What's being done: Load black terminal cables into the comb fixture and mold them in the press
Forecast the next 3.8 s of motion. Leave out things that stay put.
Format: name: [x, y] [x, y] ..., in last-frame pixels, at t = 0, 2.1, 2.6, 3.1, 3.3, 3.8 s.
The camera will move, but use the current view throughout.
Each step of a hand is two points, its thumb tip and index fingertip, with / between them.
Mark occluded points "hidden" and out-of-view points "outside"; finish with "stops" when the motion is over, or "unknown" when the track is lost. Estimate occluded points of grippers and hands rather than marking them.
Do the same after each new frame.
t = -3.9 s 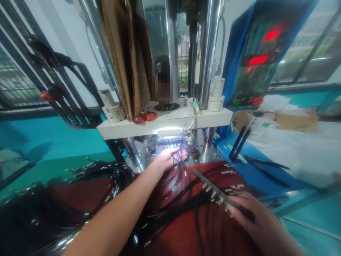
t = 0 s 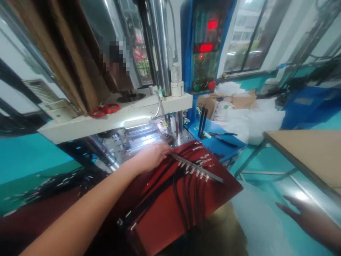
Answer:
metal comb fixture: [196, 168] [147, 135] [144, 136] hidden hidden hidden
bunch of black terminal cables: [189, 199] [157, 155] [157, 155] [157, 156] [157, 156] [158, 159]
left hand: [166, 156]/[172, 152] [133, 130]/[132, 131] [143, 149]/[140, 145] [141, 142]/[143, 139] [141, 137]/[145, 135] [142, 138]/[145, 135]
right hand: [281, 196]/[280, 200] [156, 125]/[159, 124] [155, 131]/[157, 130] [156, 131]/[155, 131] [152, 132]/[153, 134] unknown

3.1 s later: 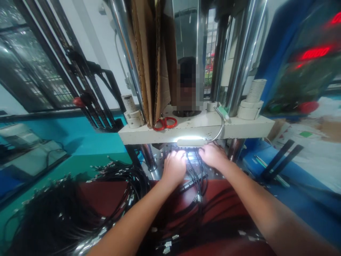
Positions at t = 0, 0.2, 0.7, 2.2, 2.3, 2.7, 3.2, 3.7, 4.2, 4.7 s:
left hand: [185, 158]/[187, 154] [186, 152]/[190, 149] [185, 152]/[188, 150] [194, 147]/[194, 147] [194, 147]/[194, 146] [195, 148]/[197, 146] [198, 150]/[196, 147] [189, 162]/[194, 157] [187, 213]/[199, 196] [184, 210]/[197, 198]

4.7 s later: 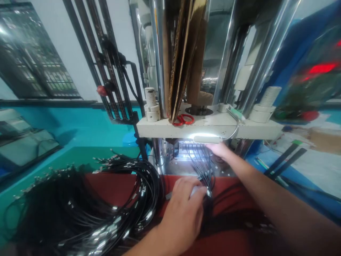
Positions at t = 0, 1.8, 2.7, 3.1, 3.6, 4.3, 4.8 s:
left hand: [199, 201]/[212, 191] [201, 203]/[212, 196] [199, 202]/[210, 195] [201, 204]/[212, 196] [199, 203]/[210, 195] [181, 155]/[188, 147] [182, 153]/[189, 144]

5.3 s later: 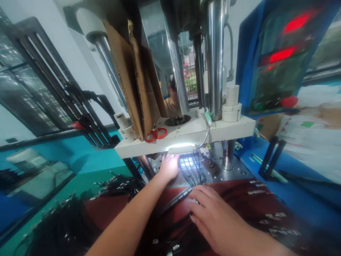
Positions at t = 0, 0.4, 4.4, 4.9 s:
metal comb fixture: [186, 158] [186, 159] [192, 161] hidden

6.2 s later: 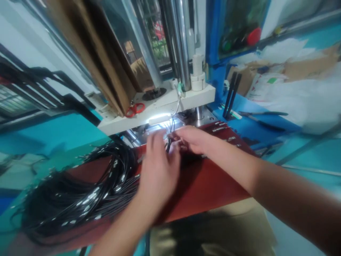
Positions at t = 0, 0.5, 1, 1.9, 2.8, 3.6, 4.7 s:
bunch of black terminal cables: hidden hidden [163, 163] [165, 160] [165, 162] [165, 162] [160, 156]
left hand: [177, 150]/[172, 135] [160, 162]/[165, 154] [157, 168]/[160, 167] [161, 168]/[161, 167] [165, 183]/[158, 175] [160, 169]/[156, 172] [154, 163]/[152, 170]
right hand: [168, 135]/[172, 136] [173, 147]/[166, 143] [175, 157]/[168, 156] [177, 149]/[172, 154] [176, 157]/[172, 160] [175, 165]/[173, 163] [179, 153]/[171, 147]

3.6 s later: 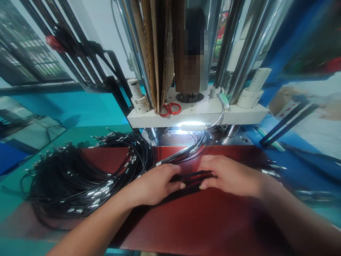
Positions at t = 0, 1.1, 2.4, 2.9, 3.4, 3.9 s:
bunch of black terminal cables: [191, 176] [189, 169] [199, 162] [200, 162] [198, 161] [196, 163]
left hand: [185, 185]/[179, 185] [187, 179]/[180, 184] [201, 178]/[197, 175] [205, 180]/[204, 165] [200, 176]/[198, 169] [199, 174]/[194, 167]
right hand: [202, 184]/[199, 181] [209, 172]/[200, 161] [230, 185]/[219, 165] [218, 121]/[214, 112] [218, 124]/[216, 111] [223, 116]/[213, 123]

